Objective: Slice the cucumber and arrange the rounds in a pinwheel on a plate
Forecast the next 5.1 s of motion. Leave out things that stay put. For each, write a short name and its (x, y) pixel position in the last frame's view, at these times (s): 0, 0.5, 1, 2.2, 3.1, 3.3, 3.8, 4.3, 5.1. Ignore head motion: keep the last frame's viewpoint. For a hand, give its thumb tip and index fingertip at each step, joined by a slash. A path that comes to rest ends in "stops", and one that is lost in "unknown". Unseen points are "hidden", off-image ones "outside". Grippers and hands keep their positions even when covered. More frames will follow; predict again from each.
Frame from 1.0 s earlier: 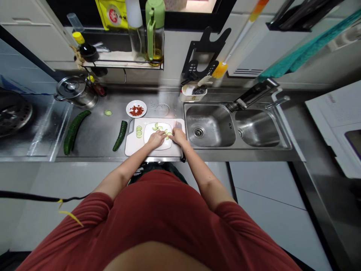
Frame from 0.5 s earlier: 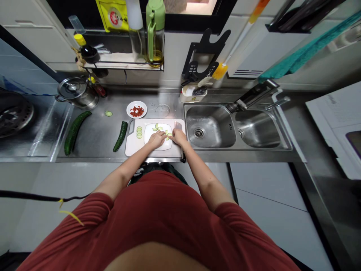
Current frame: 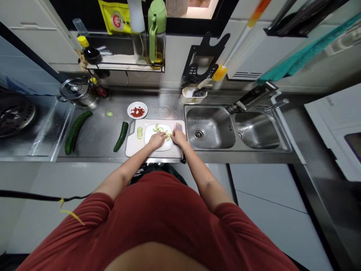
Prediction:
pale green cucumber slice: (140, 137) (140, 137) (140, 137) (140, 137) (140, 137) (140, 137) (140, 136) (155, 130) (156, 126)
left hand: (164, 139)/(168, 138) (165, 139)/(168, 138) (163, 139)/(167, 136) (160, 141)/(162, 138) (139, 138)/(137, 137) (139, 139)/(137, 137) (141, 135)/(139, 133) (154, 129)/(151, 125) (153, 121)/(155, 121)
right hand: (171, 135)/(173, 135) (172, 135)/(173, 134) (174, 135)/(171, 134) (171, 137)/(168, 134) (172, 138)/(169, 136) (172, 139)/(169, 136) (171, 139)/(168, 136) (160, 128)/(159, 126) (160, 124)/(158, 125)

